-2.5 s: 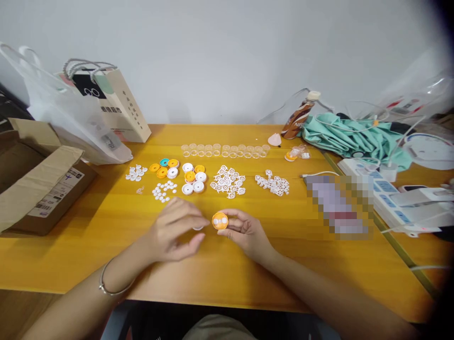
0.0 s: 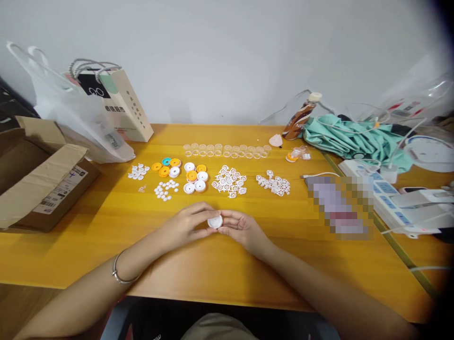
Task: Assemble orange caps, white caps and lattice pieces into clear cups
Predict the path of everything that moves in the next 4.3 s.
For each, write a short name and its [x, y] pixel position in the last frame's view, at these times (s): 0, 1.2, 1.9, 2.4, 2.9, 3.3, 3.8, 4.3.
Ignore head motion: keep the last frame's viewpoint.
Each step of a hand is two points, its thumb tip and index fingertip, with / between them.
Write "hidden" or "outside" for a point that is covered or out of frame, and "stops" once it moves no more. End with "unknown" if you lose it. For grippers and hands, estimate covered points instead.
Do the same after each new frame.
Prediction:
white lattice piece: hidden hidden [263, 167] [228, 196] [224, 200] [222, 201] [216, 199] [219, 202]
right hand: [218, 230]/[215, 215] [268, 171]/[273, 172] [259, 165]/[264, 165] [231, 196]/[235, 195] [228, 199]/[231, 198] [226, 201]/[228, 199] [248, 183]/[248, 183] [241, 189]/[243, 190]

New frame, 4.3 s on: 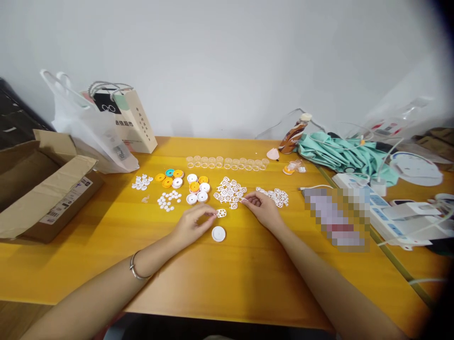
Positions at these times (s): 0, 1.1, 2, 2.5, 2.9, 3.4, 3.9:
white lattice piece: [221, 213] [222, 218] [221, 220] [222, 221] [222, 223] [222, 218] [219, 212]
white lattice piece: [243, 199] [225, 212] [223, 218] [223, 220] [223, 222] [226, 217] [223, 211]
right hand: [242, 200]/[244, 201] [233, 222]/[222, 215] [231, 227]/[222, 219] [233, 230]/[224, 222] [235, 233]/[222, 226] [226, 220]/[224, 213] [243, 203]/[243, 196]

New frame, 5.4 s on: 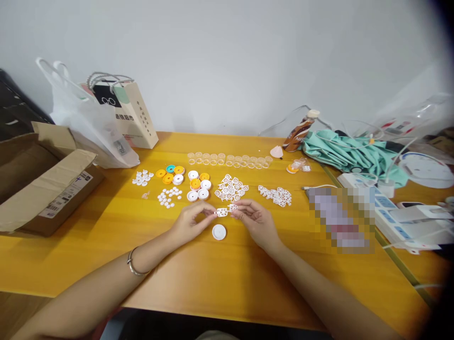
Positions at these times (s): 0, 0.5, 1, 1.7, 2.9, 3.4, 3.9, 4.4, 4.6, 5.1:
white round cap: [219, 231] [219, 231] [219, 231] [219, 231] [219, 228] [221, 223] [220, 222] [220, 223] stops
white lattice piece: [232, 208] [226, 212] [223, 214] [227, 217] [233, 211] hidden hidden hidden hidden hidden
left hand: [215, 216]/[216, 214] [215, 218]/[217, 216] [216, 219]/[217, 217] [217, 220]/[218, 219] [222, 240]/[221, 226] [223, 232]/[225, 221] [225, 228]/[225, 215] [224, 229]/[224, 218] [224, 229]/[223, 216] [227, 228]/[227, 214]
right hand: [233, 211]/[235, 207] [227, 215]/[226, 210] [226, 216]/[221, 212] [225, 222]/[223, 215] [231, 214]/[230, 208] [225, 221]/[221, 221] [226, 221]/[220, 224] [224, 224]/[221, 223] [225, 221]/[222, 217] [227, 220]/[224, 213]

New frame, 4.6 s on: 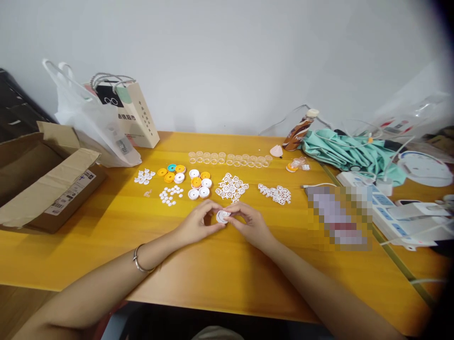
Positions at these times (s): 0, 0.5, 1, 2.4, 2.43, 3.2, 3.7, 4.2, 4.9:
clear plastic cup: [269, 161] [269, 161] [268, 162] [227, 210] [227, 210] [227, 214] [227, 213] [229, 212] [222, 205]
left hand: [225, 226]/[224, 214] [227, 225]/[228, 212] [227, 225]/[228, 213] [225, 224]/[217, 213] [225, 224]/[216, 214] [225, 227]/[211, 217] [226, 224]/[208, 217] [226, 226]/[212, 219] [220, 218]/[225, 207]
right hand: [225, 218]/[223, 214] [227, 217]/[225, 210] [265, 167]/[264, 158] [234, 213]/[233, 205] [234, 213]/[233, 205] [232, 219]/[229, 209] [228, 218]/[231, 212] [226, 218]/[233, 201] [220, 220]/[226, 214]

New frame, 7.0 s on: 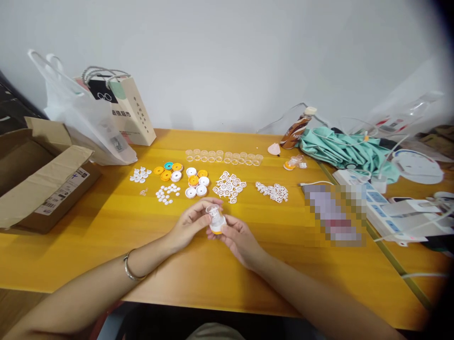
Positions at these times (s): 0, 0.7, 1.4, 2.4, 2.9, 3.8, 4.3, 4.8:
white round cap: [218, 227] [217, 226] [216, 227] [220, 218] [219, 218] [222, 217] [305, 176] [301, 171]
white lattice piece: [216, 217] [214, 216] [215, 216] [218, 208] [218, 208] [222, 213] hidden hidden
clear plastic cup: [215, 214] [213, 214] [214, 214] [218, 206] [218, 206] [222, 213] [305, 172] [303, 166]
left hand: [212, 216]/[220, 212] [214, 217]/[220, 214] [213, 217]/[222, 209] [218, 215]/[225, 212] [220, 218]/[224, 212] [218, 220]/[221, 195] [214, 220]/[226, 208] [219, 228]/[231, 222]
right hand: [220, 227]/[212, 223] [219, 221]/[211, 226] [217, 227]/[210, 222] [224, 216]/[213, 219] [220, 222]/[217, 214] [217, 223]/[215, 208] [291, 171]/[298, 168] [293, 171]/[300, 171]

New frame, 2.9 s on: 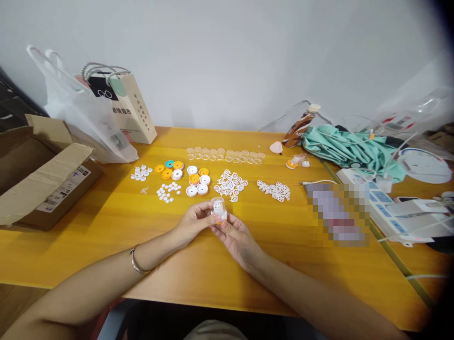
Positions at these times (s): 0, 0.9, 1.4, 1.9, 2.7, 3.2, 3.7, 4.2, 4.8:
white round cap: [220, 216] [222, 215] [308, 174] [303, 169] [299, 169] stops
clear plastic cup: [219, 205] [222, 211] [308, 170] [306, 165] [301, 165] stops
left hand: [221, 217]/[224, 211] [218, 218]/[222, 193] [215, 219]/[227, 206] [220, 227]/[232, 221] [210, 224]/[222, 212] [141, 176]/[142, 172] [173, 181]/[173, 183] [225, 222]/[224, 220] [223, 230]/[225, 228]
right hand: [221, 220]/[218, 212] [218, 221]/[215, 207] [293, 169]/[300, 167] [295, 170]/[303, 169] [277, 174]/[282, 173] [253, 198]/[258, 207] [251, 200]/[256, 208] [245, 204]/[250, 213] [226, 233]/[226, 225]

